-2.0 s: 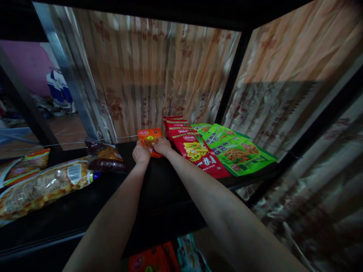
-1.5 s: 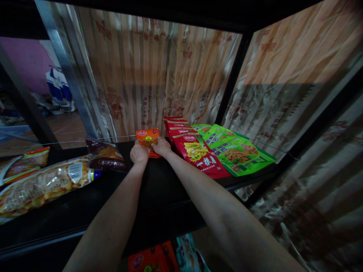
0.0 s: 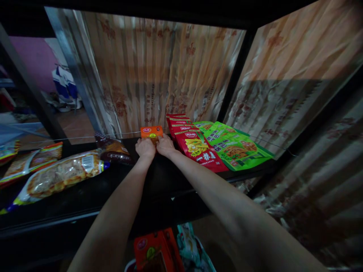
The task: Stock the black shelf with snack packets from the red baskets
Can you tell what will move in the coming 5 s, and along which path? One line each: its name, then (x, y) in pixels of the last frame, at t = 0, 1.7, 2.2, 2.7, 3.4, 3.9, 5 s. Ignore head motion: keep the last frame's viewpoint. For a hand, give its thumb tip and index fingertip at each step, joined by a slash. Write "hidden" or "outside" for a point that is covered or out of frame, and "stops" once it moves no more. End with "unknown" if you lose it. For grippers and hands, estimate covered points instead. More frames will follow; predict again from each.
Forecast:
orange snack stick packet: (152, 257) outside (148, 266) (164, 260) (167, 264) (164, 254) (151, 242)
right hand: (158, 143)/(157, 139) outside (174, 264)/(166, 259) (178, 252)/(173, 245) (181, 244)/(179, 240) (181, 250)/(177, 243) outside/(170, 262)

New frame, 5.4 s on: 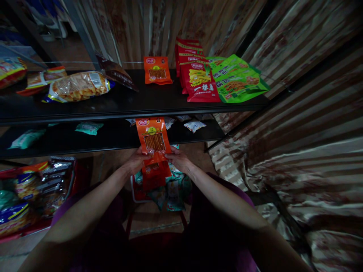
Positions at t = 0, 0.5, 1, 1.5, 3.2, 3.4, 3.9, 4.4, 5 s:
orange snack stick packet: (154, 140) (155, 141) (158, 140) (159, 140) (164, 149) (161, 152) (161, 153) (160, 154) (158, 153)
left hand: (154, 157)/(154, 146) (155, 159)/(156, 151) (160, 159)/(158, 151) (160, 158)/(158, 149) (149, 148)/(148, 147) stops
right hand: (165, 156)/(164, 148) (165, 156)/(164, 149) (169, 153)/(170, 140) (166, 152)/(166, 141) (168, 148)/(163, 148) (166, 149)/(161, 151) (165, 151)/(161, 153) (164, 152)/(160, 154) (165, 156)/(161, 154)

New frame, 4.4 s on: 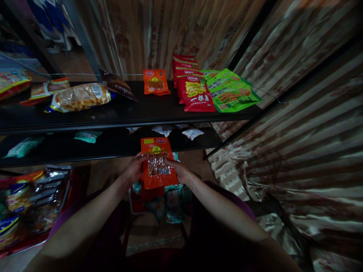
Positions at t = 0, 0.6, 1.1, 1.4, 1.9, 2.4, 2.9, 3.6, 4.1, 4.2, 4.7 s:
left hand: (151, 156)/(149, 153) (149, 156)/(148, 150) (147, 154)/(147, 150) (145, 153)/(145, 150) (148, 156)/(150, 152) (148, 159)/(150, 154) (150, 162)/(151, 158) (153, 168)/(154, 159) (154, 168)/(154, 158) (153, 168)/(154, 158) (151, 165)/(151, 156)
right hand: (163, 160)/(159, 162) (163, 165)/(160, 162) (164, 166)/(161, 161) (165, 163)/(161, 158) (168, 155)/(166, 154) (169, 155)/(166, 154) (170, 152)/(169, 151) (172, 151)/(171, 149) (171, 151)/(172, 151) (171, 151)/(171, 150) (169, 158)/(167, 150)

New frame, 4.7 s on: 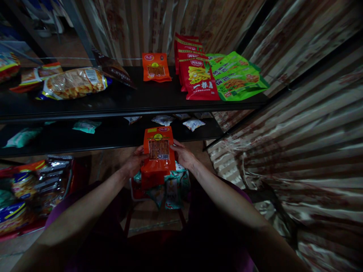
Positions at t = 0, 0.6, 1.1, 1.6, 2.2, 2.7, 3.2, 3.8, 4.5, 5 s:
orange snack stick packet: (159, 149) (155, 146) (156, 148) (152, 158) (150, 155) (152, 151) (151, 147) (160, 145) (155, 152) (153, 158)
left hand: (151, 155)/(151, 146) (148, 152)/(147, 143) (149, 154)/(149, 145) (145, 157)/(146, 152) (146, 151)/(146, 147) (147, 149)/(147, 145) unknown
right hand: (170, 148)/(168, 141) (168, 159)/(163, 141) (167, 162)/(165, 143) (165, 171)/(162, 151) (163, 166)/(158, 147) (164, 161)/(163, 144) (156, 169)/(156, 149) (165, 163)/(163, 145) (166, 162)/(163, 153) (162, 170)/(160, 160)

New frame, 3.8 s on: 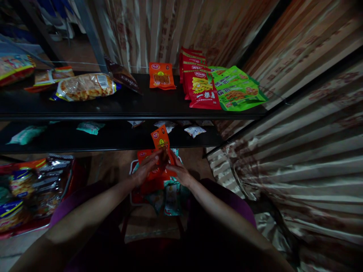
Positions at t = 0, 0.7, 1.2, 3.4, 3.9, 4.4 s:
orange snack stick packet: (163, 150) (158, 156) (155, 162) (166, 61) (163, 74) (164, 77)
left hand: (158, 156)/(162, 151) (144, 157)/(143, 157) (148, 171)/(148, 168) (156, 66)/(149, 59) (154, 77)/(152, 71) (155, 81)/(155, 79)
right hand: (167, 167)/(166, 149) (167, 167)/(165, 157) (164, 174)/(162, 164) (177, 70)/(181, 61) (175, 80)/(171, 79) (173, 85)/(171, 84)

